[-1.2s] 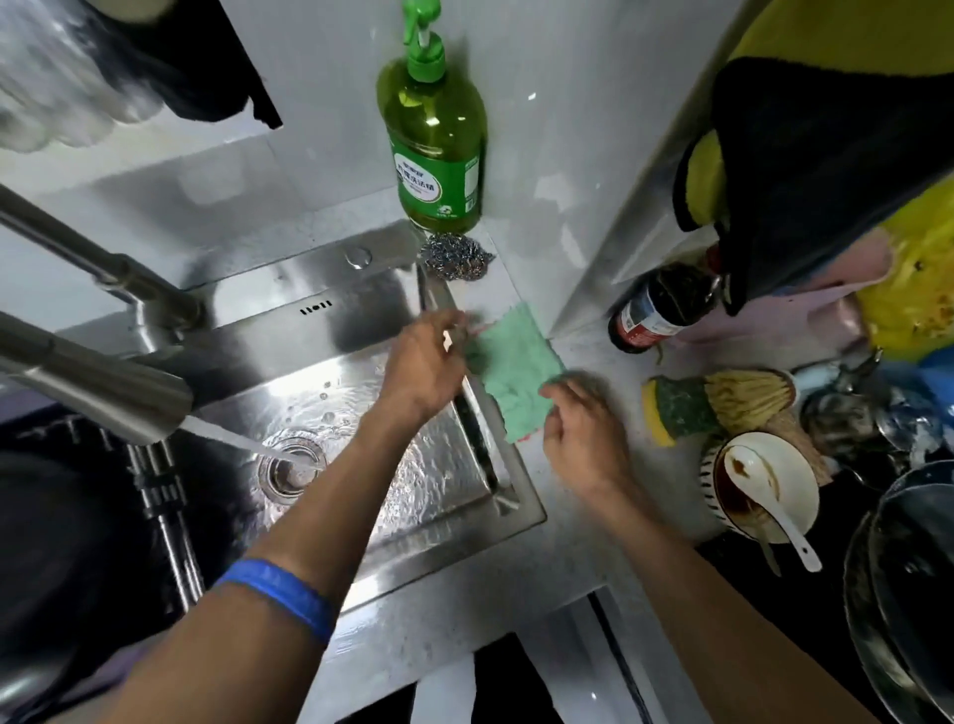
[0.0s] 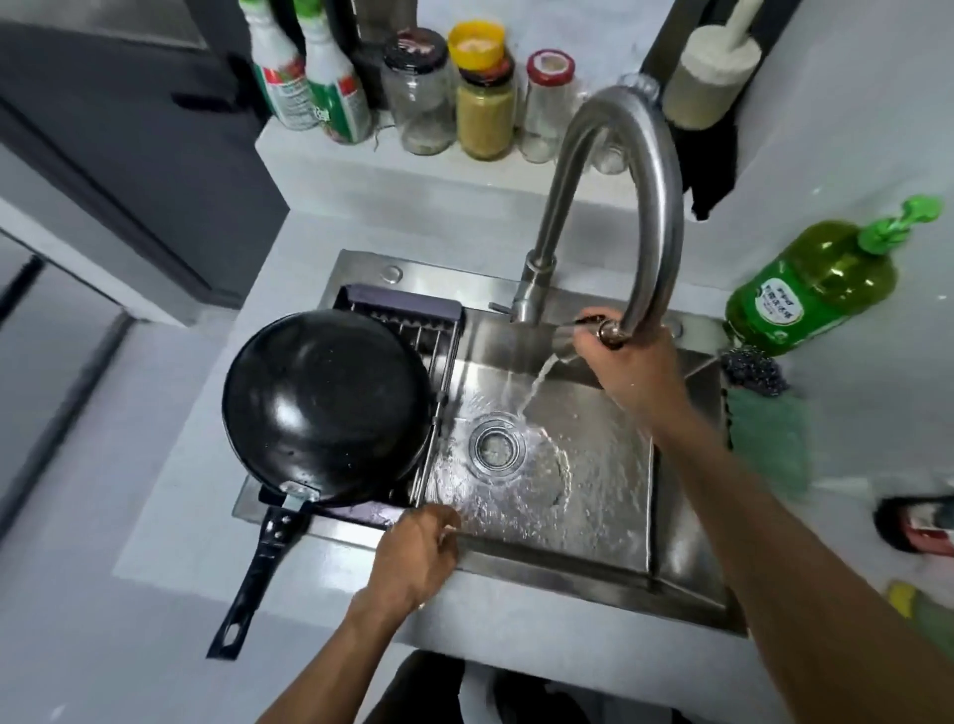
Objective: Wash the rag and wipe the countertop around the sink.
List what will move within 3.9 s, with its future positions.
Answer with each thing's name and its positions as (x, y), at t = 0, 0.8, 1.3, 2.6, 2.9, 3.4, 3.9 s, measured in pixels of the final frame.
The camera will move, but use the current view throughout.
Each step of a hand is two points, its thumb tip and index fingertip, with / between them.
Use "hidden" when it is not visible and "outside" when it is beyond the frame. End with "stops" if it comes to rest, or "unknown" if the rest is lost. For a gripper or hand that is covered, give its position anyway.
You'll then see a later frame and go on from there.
steel pull-out faucet spray head: (587, 336) (698, 355) (683, 415) (574, 388) (548, 362) stops
small steel faucet lever: (499, 309) (499, 309) (499, 309) (499, 309) (499, 309) (501, 307) (501, 287)
left hand: (450, 541)/(454, 534) (420, 546)/(400, 529) (392, 557)/(388, 534) (406, 494)/(409, 463) (453, 392)/(455, 365) (490, 315)/(492, 312) (502, 288)/(504, 287)
right hand: (579, 332)/(576, 334) (682, 351)/(699, 372) (652, 390)/(683, 416) (555, 359)/(573, 395) (528, 328)/(547, 356) (531, 364)/(551, 346) (552, 382)/(570, 346)

